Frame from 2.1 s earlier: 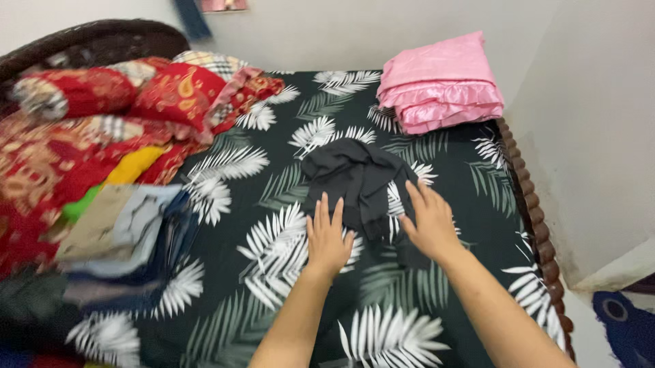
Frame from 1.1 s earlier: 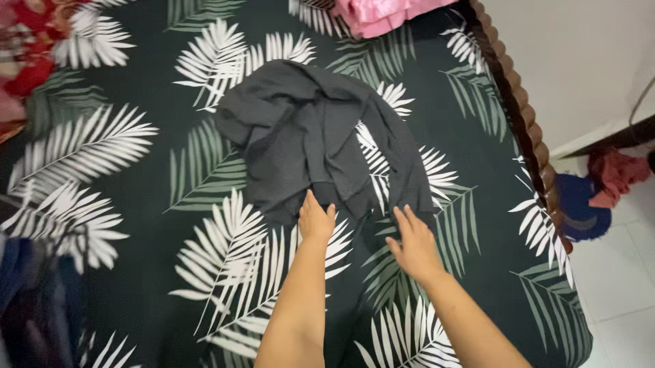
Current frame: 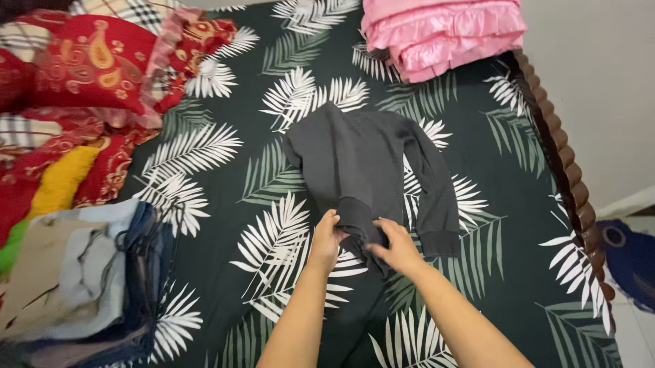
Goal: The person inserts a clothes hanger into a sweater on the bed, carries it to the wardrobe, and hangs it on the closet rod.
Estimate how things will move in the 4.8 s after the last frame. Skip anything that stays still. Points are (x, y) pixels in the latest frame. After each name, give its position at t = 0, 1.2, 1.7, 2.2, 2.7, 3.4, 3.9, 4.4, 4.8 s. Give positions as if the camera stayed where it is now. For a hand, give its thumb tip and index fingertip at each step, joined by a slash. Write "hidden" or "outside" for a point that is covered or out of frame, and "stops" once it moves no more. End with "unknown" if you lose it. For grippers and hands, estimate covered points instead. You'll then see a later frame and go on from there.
dark gray sweater: (353, 172) (360, 201) (347, 211) (347, 209) (343, 226) (344, 231) (342, 239) (347, 255) (342, 272)
left hand: (336, 217)/(344, 217) (326, 232)/(321, 234) (315, 248)/(298, 237) (324, 233)/(303, 227) (292, 267)/(289, 262) (312, 217)/(313, 209) (319, 228)/(309, 232) (322, 231)/(324, 231) (329, 272)/(331, 269)
right hand: (370, 248)/(376, 222) (439, 213)/(437, 211) (380, 230)/(385, 196) (396, 267)/(395, 259) (387, 215)/(405, 199) (378, 251)/(379, 246) (377, 225)/(380, 208) (392, 268)/(397, 261) (340, 220)/(352, 217)

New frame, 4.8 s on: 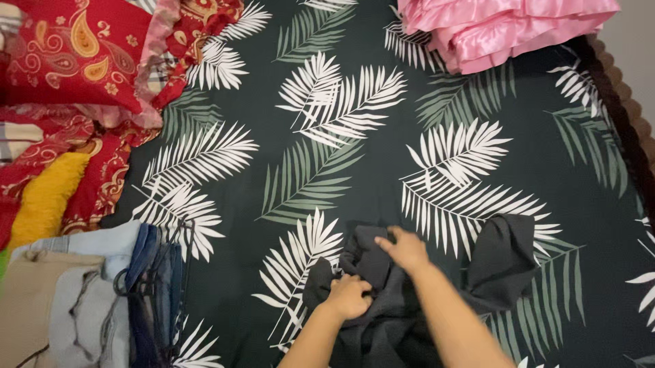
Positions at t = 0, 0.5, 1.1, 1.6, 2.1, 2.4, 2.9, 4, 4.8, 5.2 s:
dark gray sweater: (389, 307) (400, 306) outside outside hidden hidden hidden hidden hidden hidden
left hand: (366, 299)/(367, 293) (362, 237)/(383, 249) (420, 237)/(431, 200) unknown
right hand: (378, 237)/(390, 229) (423, 266)/(425, 244) (632, 311)/(598, 274) unknown

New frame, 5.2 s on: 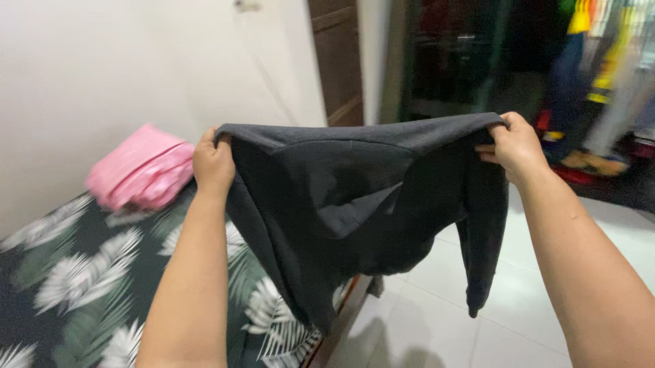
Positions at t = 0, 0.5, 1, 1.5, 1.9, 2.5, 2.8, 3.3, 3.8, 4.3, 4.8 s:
dark gray sweater: (358, 204) (236, 273) (163, 333) (194, 352) outside outside outside outside (217, 351) stops
left hand: (226, 131)/(226, 130) (26, 225)/(41, 219) outside outside outside outside outside outside outside outside outside
right hand: (490, 120)/(485, 124) (341, 134)/(343, 135) (266, 169)/(270, 168) (227, 227)/(231, 213) (213, 322)/(207, 305) (214, 353)/(206, 336) (202, 327)/(205, 318) (184, 313)/(188, 301) outside outside outside/(41, 366)

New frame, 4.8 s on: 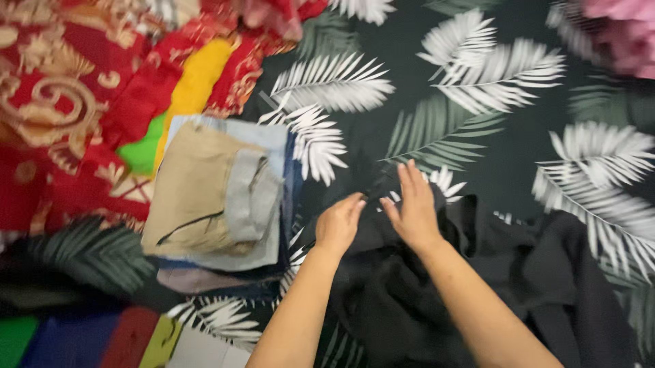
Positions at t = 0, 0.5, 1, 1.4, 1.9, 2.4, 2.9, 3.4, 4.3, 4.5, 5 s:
dark gray sweater: (476, 291) (476, 291) (458, 304) (461, 300) (468, 298) (498, 308) (475, 293) (470, 298) (460, 288) (450, 283) (463, 281)
black clothes hanger: (377, 194) (567, 262) (607, 277) (620, 272) (651, 280) outside outside (628, 253) (596, 233) (554, 211) (566, 221)
left hand: (362, 202)/(360, 194) (470, 229)/(457, 225) (436, 216)/(415, 211) (440, 212)/(437, 211) (446, 196)/(442, 191) (587, 199)/(582, 196) (485, 214)/(483, 198) (530, 224)/(526, 214) (463, 225)/(464, 216) (456, 222)/(460, 214) (443, 215)/(435, 211)
right hand: (383, 200)/(401, 164) (540, 242)/(546, 240) (577, 267)/(585, 263) (582, 259)/(587, 252) (616, 268)/(615, 255) (617, 241)/(621, 238) (588, 250)/(581, 256) (562, 241)/(560, 235) (558, 234)/(526, 221) (503, 235)/(494, 220) (579, 240)/(580, 221)

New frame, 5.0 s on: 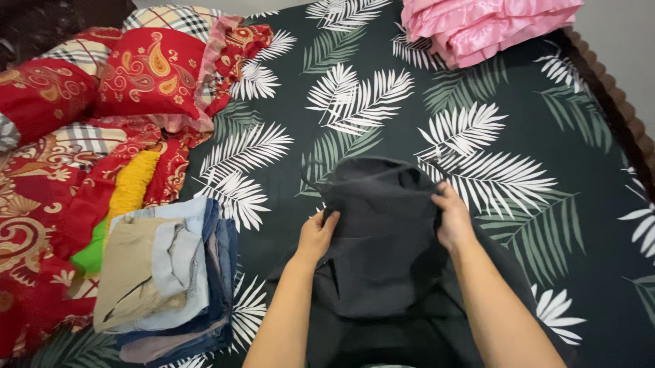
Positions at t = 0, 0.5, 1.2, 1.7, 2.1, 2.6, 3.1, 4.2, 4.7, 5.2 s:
dark gray sweater: (389, 266) (387, 272) (385, 287) (389, 287) (389, 286) (388, 279) (390, 279) (393, 281) (396, 268) (398, 268)
black clothes hanger: (363, 182) (366, 178) (353, 204) (355, 224) (356, 227) (353, 217) (354, 215) (342, 207) (389, 179) (422, 177)
left hand: (335, 214)/(336, 214) (337, 211)/(326, 209) (358, 196)/(362, 192) (368, 215)/(366, 210) (373, 220)/(370, 216) (382, 207)/(378, 204) (382, 219)/(384, 218) (375, 215)/(380, 213) (321, 188)/(315, 178) (359, 192)/(349, 200)
right hand: (432, 197)/(429, 183) (419, 184)/(413, 184) (398, 217)/(400, 206) (413, 203)/(402, 199) (418, 227)/(418, 220) (428, 189)/(417, 181) (407, 205)/(407, 185) (410, 218)/(411, 209) (446, 205)/(441, 194) (433, 212)/(436, 200)

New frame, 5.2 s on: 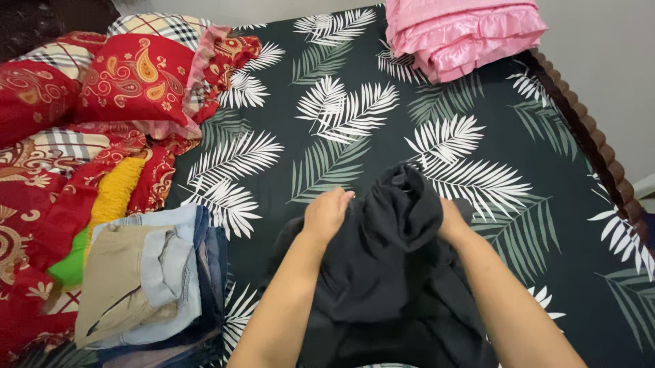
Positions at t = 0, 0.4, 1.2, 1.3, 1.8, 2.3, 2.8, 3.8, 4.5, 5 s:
dark gray sweater: (389, 271) (390, 267) (392, 297) (392, 303) (390, 295) (387, 289) (389, 296) stops
black clothes hanger: (409, 182) (416, 182) (388, 268) (386, 279) (383, 246) (379, 213) (374, 228) (382, 242) (380, 247) hidden
left hand: (351, 196)/(340, 205) (341, 202)/(334, 200) (338, 275)/(334, 257) (339, 270)/(336, 262) (354, 240)/(342, 232) (364, 253)/(360, 243) (350, 240)/(340, 236) (366, 225)/(357, 220) (360, 228)/(362, 230) (350, 222)/(355, 225)
right hand: (420, 216)/(422, 204) (444, 219)/(431, 206) (438, 267)/(431, 255) (438, 270)/(433, 256) (421, 242)/(422, 235) (384, 223)/(405, 219) (395, 240)/(395, 237) (416, 236)/(406, 241) (411, 229)/(403, 227) (397, 237)/(397, 233)

